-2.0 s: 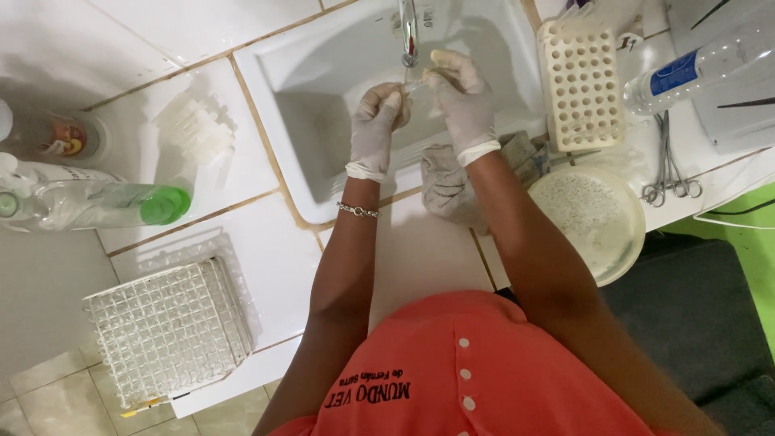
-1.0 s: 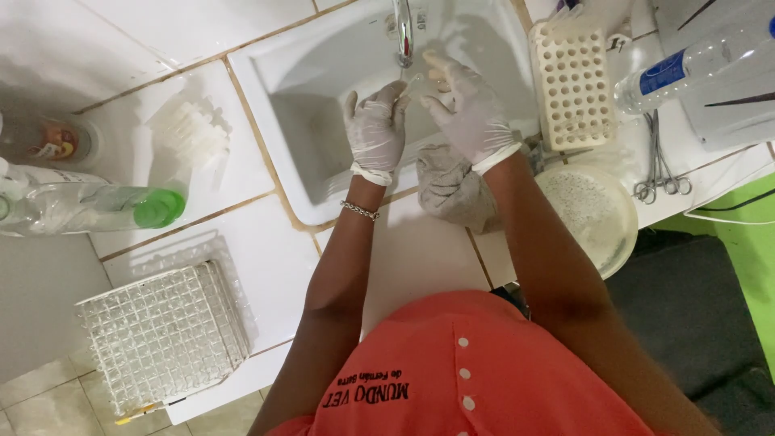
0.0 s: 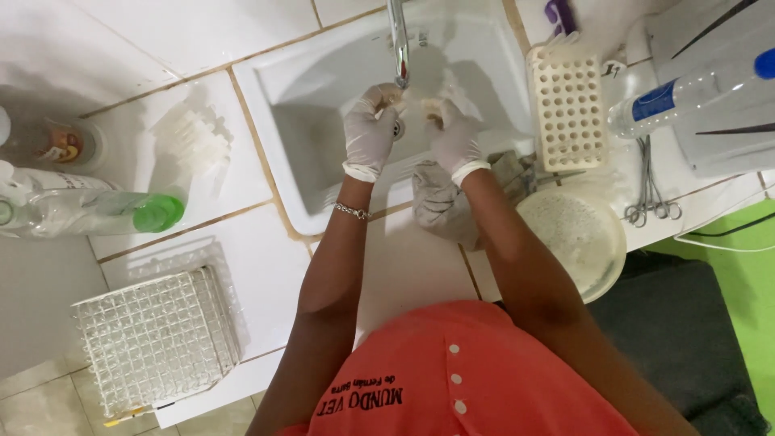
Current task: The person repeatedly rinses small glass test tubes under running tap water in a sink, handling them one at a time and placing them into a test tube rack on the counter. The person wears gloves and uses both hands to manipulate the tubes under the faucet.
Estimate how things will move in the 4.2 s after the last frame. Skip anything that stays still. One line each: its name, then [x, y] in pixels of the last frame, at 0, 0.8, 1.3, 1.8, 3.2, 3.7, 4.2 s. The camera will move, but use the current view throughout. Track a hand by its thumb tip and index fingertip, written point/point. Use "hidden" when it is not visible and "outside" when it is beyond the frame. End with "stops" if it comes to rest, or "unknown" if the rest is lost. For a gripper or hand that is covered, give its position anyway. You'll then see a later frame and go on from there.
small clear test tube: [404, 102] [408, 111] [428, 130] [419, 135] [579, 143] hidden hidden
left hand: [403, 104]/[401, 92] [400, 124]/[395, 113] [415, 148]/[404, 119] [416, 142]/[422, 131] [359, 142]/[358, 130] [325, 163]/[313, 143] [230, 200]/[218, 188]
right hand: [429, 120]/[422, 106] [415, 107]/[412, 99] [442, 125]/[433, 118] [436, 140]/[434, 133] [592, 142]/[587, 140] [582, 137]/[582, 111] [423, 155]/[419, 140]

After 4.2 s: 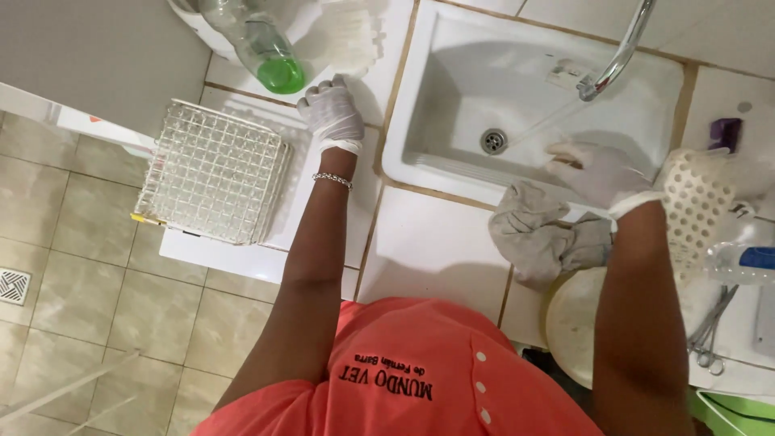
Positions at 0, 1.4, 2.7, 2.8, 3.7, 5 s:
small clear test tube: hidden [559, 108] [555, 120] [554, 119] [572, 110] [556, 124]
left hand: [342, 102]/[340, 86] [548, 106]/[551, 98] [538, 129]/[540, 123] [539, 131]/[541, 124] [550, 108]/[553, 106] [527, 128]/[544, 91]
right hand: [552, 166]/[550, 153] [564, 125]/[566, 122] [574, 119]/[586, 108] [574, 115]/[583, 105] [587, 121]/[593, 106] [575, 126]/[584, 113]

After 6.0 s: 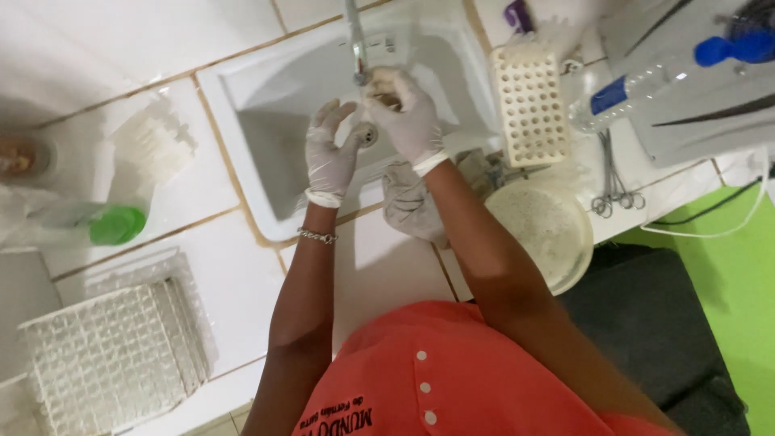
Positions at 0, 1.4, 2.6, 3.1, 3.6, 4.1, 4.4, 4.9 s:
small clear test tube: [367, 103] [451, 97] [562, 39] hidden hidden hidden hidden hidden
small clear test tube: hidden hidden hidden hidden hidden [171, 179] [224, 151] [355, 106]
left hand: [361, 129]/[353, 108] [294, 136]/[285, 122] [293, 141]/[288, 129] [253, 163]/[237, 149] [191, 185]/[174, 168] [198, 185]/[197, 177] [228, 162]/[224, 149] [354, 113]/[360, 107]
right hand: [367, 100]/[365, 80] [457, 93]/[459, 93] [587, 53]/[586, 55] [555, 45]/[558, 36] [343, 118]/[341, 119] [344, 122]/[343, 121] [347, 121]/[343, 120] [349, 111]/[346, 97]

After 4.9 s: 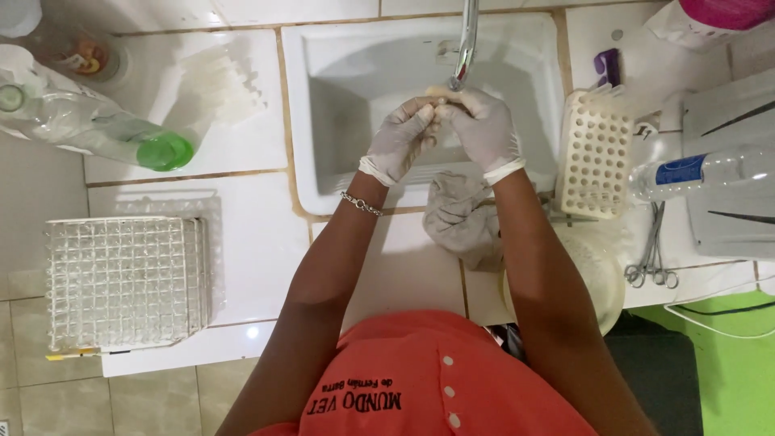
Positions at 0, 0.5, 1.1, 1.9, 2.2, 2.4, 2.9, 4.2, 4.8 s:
small clear test tube: [438, 103] [444, 101] [437, 105] [441, 102] [425, 103] [428, 104] [440, 101] [460, 106] [499, 101]
left hand: [432, 109]/[439, 105] [426, 107]/[434, 99] [441, 111]/[448, 96] [423, 95]/[419, 87] [403, 105]/[406, 100] [411, 99]/[416, 102] [425, 90]/[437, 97] [428, 124]/[427, 109] [416, 138]/[415, 124]
right hand: [435, 106]/[436, 92] [458, 97]/[456, 84] [435, 130]/[430, 117] [420, 138]/[416, 123] [411, 135]/[412, 126] [415, 138]/[414, 128] [420, 136]/[416, 130] [461, 108]/[460, 103] [499, 104]/[499, 116]

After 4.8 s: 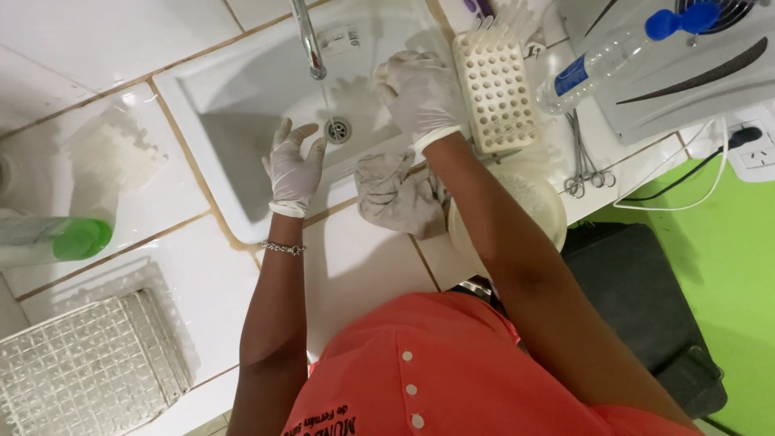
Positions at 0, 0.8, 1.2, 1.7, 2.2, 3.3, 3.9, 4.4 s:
small clear test tube: [380, 80] [491, 37] [506, 37] hidden hidden hidden hidden hidden
small clear test tube: hidden hidden hidden hidden [131, 175] [328, 98] [324, 89] [330, 99]
left hand: [322, 142]/[317, 129] [321, 142]/[320, 135] [318, 144]/[319, 137] [273, 153]/[268, 137] [164, 189]/[156, 175] [330, 108]/[334, 92] [324, 96]/[324, 87] [330, 98]/[330, 84]
right hand: [381, 83]/[387, 94] [490, 47]/[482, 41] [497, 52]/[491, 50] [450, 55]/[478, 62] [322, 115]/[331, 123] [333, 96]/[331, 91] [354, 119]/[348, 112] [350, 121]/[336, 120]

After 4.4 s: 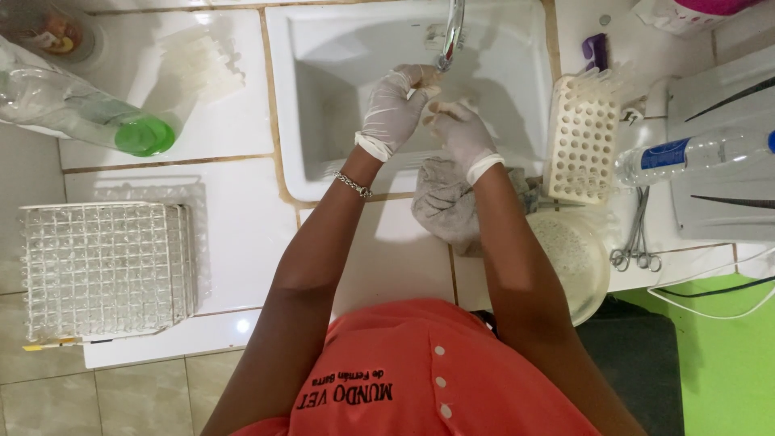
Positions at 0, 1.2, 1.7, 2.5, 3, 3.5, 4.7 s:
small clear test tube: [432, 88] [428, 89] [438, 83] [434, 81] [457, 87] [477, 83] [629, 91]
left hand: [433, 88]/[438, 75] [427, 102]/[427, 96] [420, 89]/[421, 84] [430, 80]/[434, 68] [427, 111]/[427, 87] [414, 120]/[414, 102] [238, 113]/[231, 101]
right hand: [441, 116]/[428, 110] [432, 76]/[445, 49] [454, 85]/[458, 73] [438, 101]/[450, 89] [473, 84]/[483, 65] [480, 85]/[481, 74] [633, 108]/[621, 98]

